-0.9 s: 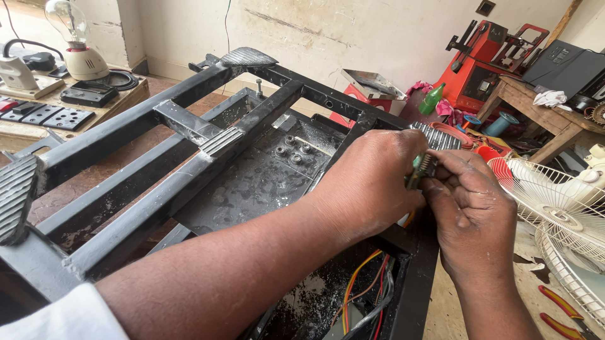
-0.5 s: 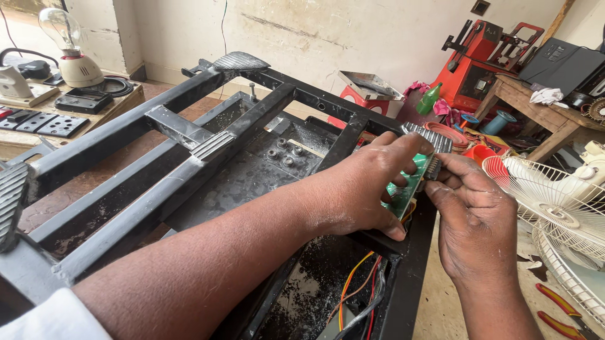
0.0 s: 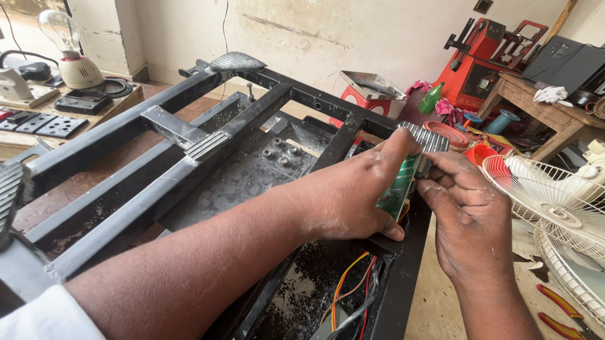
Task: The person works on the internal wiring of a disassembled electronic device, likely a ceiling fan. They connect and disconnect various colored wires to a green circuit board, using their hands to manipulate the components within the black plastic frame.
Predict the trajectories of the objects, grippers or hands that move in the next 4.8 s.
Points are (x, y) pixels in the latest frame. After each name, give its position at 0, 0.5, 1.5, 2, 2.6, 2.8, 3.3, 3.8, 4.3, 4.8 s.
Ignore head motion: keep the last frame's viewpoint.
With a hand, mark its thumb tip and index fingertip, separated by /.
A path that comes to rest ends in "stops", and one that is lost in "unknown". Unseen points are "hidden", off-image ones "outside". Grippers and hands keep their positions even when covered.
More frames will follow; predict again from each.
left hand: (404, 239)/(419, 145) (401, 245)/(406, 144) (403, 246)/(410, 145) (404, 247)/(412, 149) (406, 247)/(408, 151) stops

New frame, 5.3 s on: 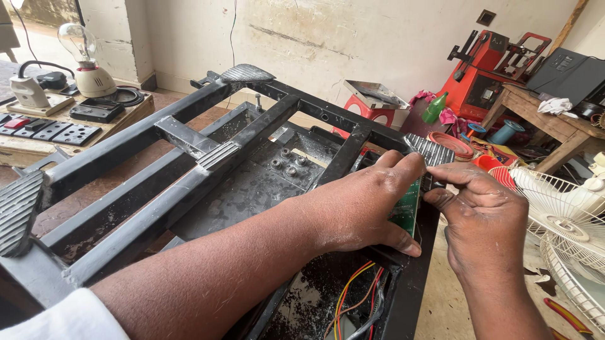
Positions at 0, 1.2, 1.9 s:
left hand: (414, 259)/(419, 166) (408, 260)/(417, 180) (401, 247)/(419, 173)

